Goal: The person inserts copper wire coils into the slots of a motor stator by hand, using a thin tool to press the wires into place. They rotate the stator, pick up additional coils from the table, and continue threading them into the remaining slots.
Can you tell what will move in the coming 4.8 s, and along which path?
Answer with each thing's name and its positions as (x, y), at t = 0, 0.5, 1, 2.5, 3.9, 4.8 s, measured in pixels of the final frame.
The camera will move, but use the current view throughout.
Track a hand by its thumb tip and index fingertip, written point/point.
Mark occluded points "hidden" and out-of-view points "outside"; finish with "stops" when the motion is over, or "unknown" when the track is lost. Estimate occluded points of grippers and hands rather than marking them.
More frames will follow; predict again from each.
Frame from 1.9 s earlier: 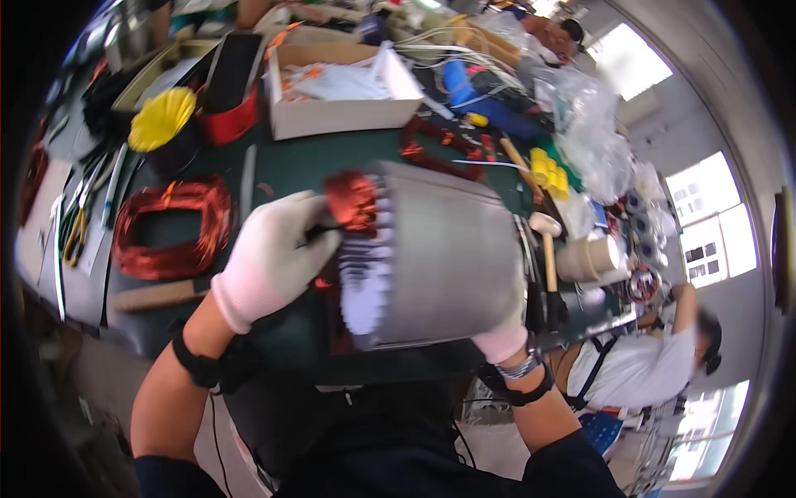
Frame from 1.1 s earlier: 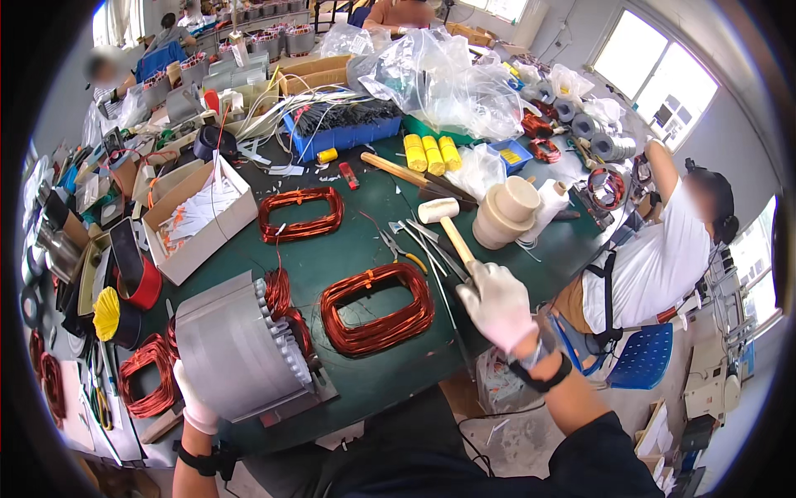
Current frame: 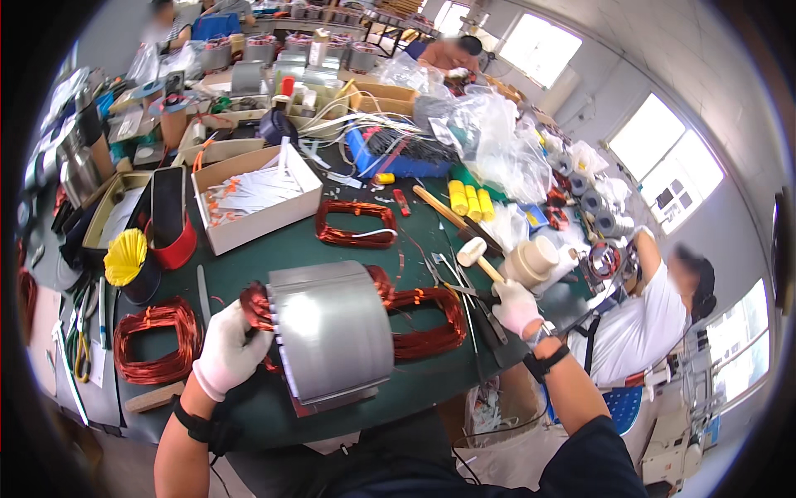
grey motor stator with copper windings: (327, 330) (336, 321) (366, 321) (347, 325) (292, 342) (267, 367)
left hand: (264, 331)/(273, 314) (283, 327)/(283, 311) (288, 330)/(287, 317) (281, 329)/(278, 313) (267, 328)/(304, 313) (229, 319)/(256, 317)
right hand: (500, 305)/(497, 295) (532, 305)/(530, 288) (438, 337)/(426, 323) (377, 315)/(380, 309) (348, 328)/(348, 316) (330, 299)/(323, 289)

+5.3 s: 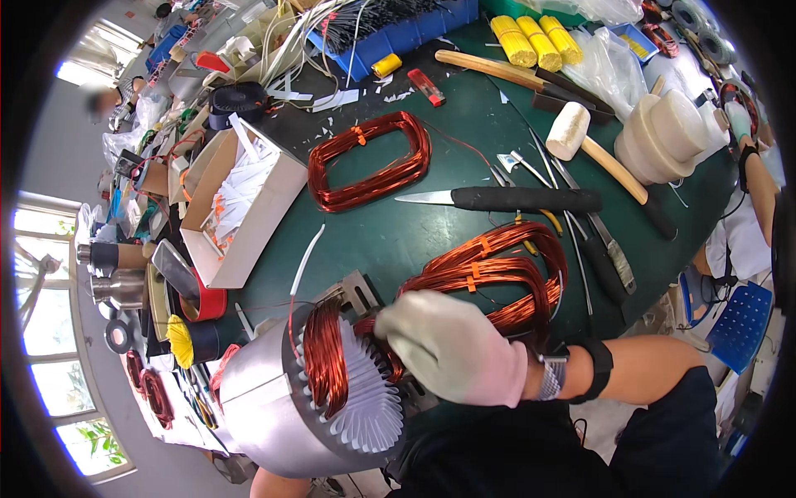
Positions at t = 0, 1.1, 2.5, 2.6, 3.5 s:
grey motor stator with copper windings: (308, 388) (331, 339) (327, 360) (322, 367) (306, 407)
flat metal blade tool: (606, 239) (606, 239) (605, 239) (609, 245) (442, 352)
left hand: (275, 351)/(304, 323) (417, 409)/(400, 395) (302, 407)/(296, 392) (291, 410)/(283, 396) (292, 419)/(285, 404)
right hand: (398, 336)/(385, 324) (448, 368)/(433, 349) (620, 261)/(619, 254) (624, 266)/(625, 256) (520, 337)/(474, 341)

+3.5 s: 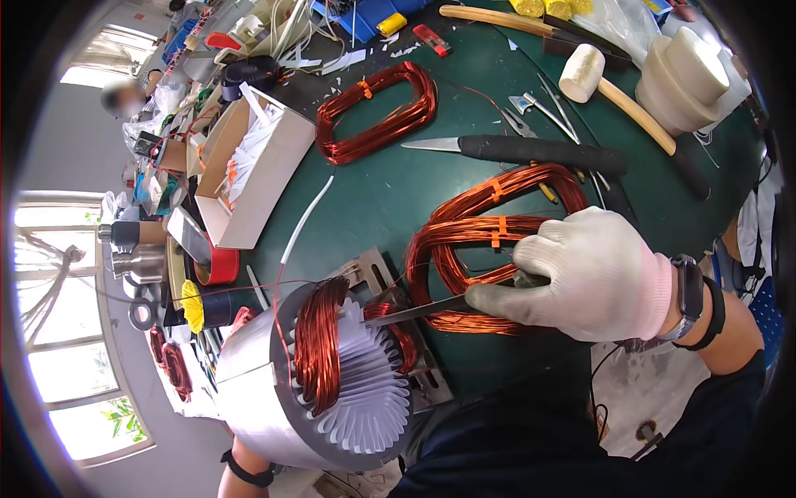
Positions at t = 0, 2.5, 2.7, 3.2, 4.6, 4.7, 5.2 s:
grey motor stator with copper windings: (313, 376) outside outside (269, 479) (306, 372) (304, 381) (309, 390)
flat metal blade tool: (442, 306) (548, 265) (548, 341) hidden (448, 334) (428, 341) (368, 363)
left hand: (298, 388)/(292, 372) (247, 415)/(269, 350) (260, 425)/(272, 353) (253, 416)/(256, 380) (310, 386)/(313, 359) (313, 398)/(314, 373) (319, 419)/(310, 394)
right hand: (534, 294)/(479, 295) (595, 318)/(580, 261) (543, 371)/(526, 316) (268, 308)/(215, 244) (529, 319)/(486, 317) (492, 335)/(454, 335) (403, 374)/(396, 360)

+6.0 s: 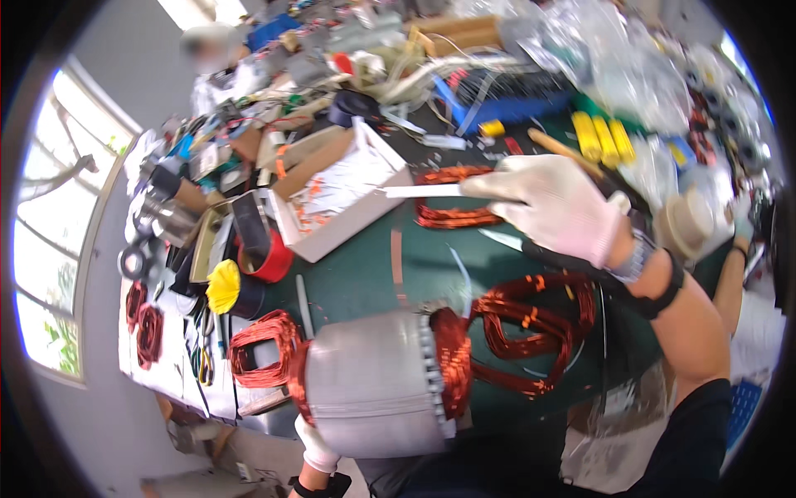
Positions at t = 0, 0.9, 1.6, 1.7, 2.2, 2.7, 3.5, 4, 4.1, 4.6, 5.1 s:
flat metal blade tool: (448, 190) (631, 265) stops
thin metal pressing tool with black handle: hidden (600, 290) (612, 317) (549, 375) (504, 379) (502, 387) (433, 376) (459, 375) (468, 368) (490, 371) (496, 380)
left hand: (340, 407)/(326, 385) (284, 398)/(271, 380) (253, 441)/(216, 351) (276, 443)/(237, 352) (315, 470)/(257, 365) (282, 481)/(246, 357) (296, 478)/(257, 334) (365, 457)/(272, 323) (364, 459)/(273, 322) (329, 459)/(249, 331) (337, 466)/(259, 334)
right hand: (497, 207)/(470, 190) (607, 312)/(615, 295) (652, 357)/(641, 323) (606, 391)/(585, 372) (569, 383)/(537, 366) (578, 387)/(539, 366) (498, 385)/(458, 375) (544, 364)/(496, 363) (543, 361)/(495, 358) (565, 357)/(523, 355) (578, 370)/(541, 363)

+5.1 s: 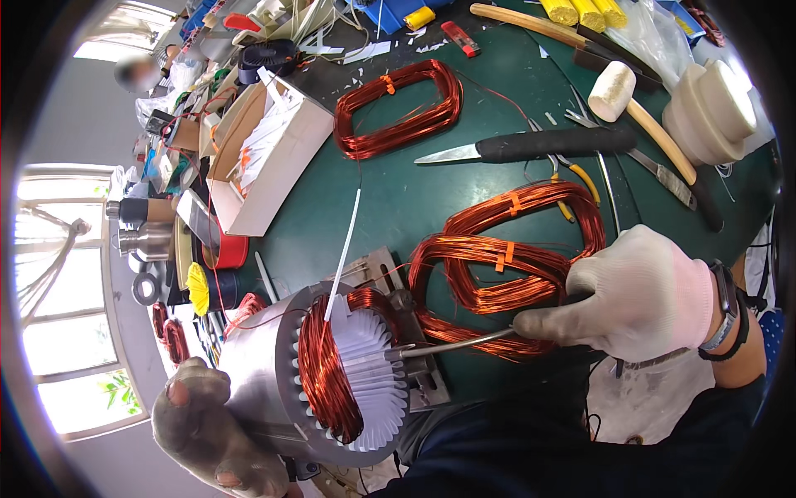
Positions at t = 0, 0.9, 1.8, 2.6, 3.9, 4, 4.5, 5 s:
thin metal pressing tool with black handle: (479, 340) (479, 342) (484, 352) (483, 352) (485, 351) (482, 350) (436, 338) hidden
left hand: (218, 485)/(164, 362) (215, 488)/(160, 368) (221, 488)/(167, 371) (219, 497)/(152, 380) (209, 496)/(157, 374) (208, 496)/(155, 376) outside/(184, 383) outside
right hand: (582, 332)/(523, 327) (576, 335)/(514, 338) (590, 350)/(520, 343) (579, 348)/(526, 345) (580, 351)/(523, 347) (581, 350)/(521, 347) (527, 325)/(471, 324) (569, 292)/(581, 271)

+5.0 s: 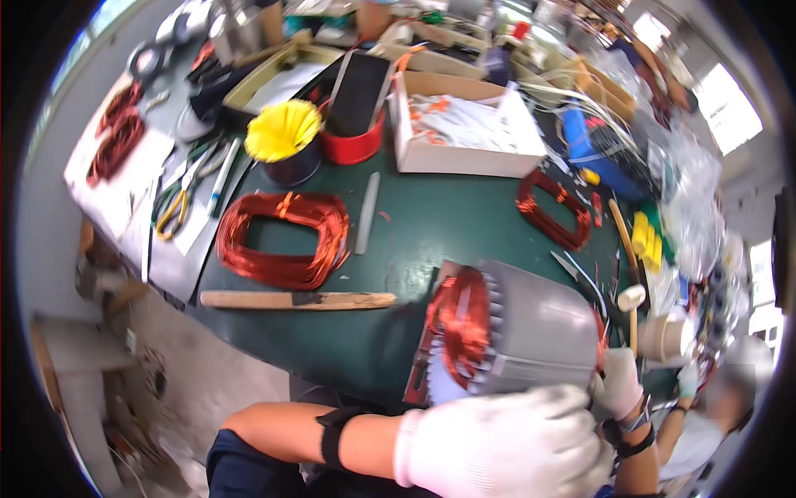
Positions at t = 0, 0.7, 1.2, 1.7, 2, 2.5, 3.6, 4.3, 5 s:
thin metal pressing tool with black handle: hidden hidden (573, 405) (601, 415) hidden hidden hidden (574, 354) (586, 354)
yellow slot wedge strip: hidden hidden hidden (633, 348) (581, 478) (359, 323) (429, 326) (411, 314) hidden
left hand: (566, 491)/(595, 459) (542, 481)/(561, 469) (302, 154)/(289, 144) (601, 356)/(612, 369) (560, 497)/(602, 485) (315, 347)/(318, 338) (399, 318)/(394, 318) (401, 312)/(375, 319) (378, 233)/(363, 230)
right hand: (580, 371)/(590, 363) (568, 371)/(569, 351) (580, 415)/(591, 398) (585, 440)/(609, 413) (562, 477)/(579, 455) (579, 368)/(592, 337) (572, 357)/(582, 351) (576, 363)/(595, 365) (599, 367)/(608, 366)

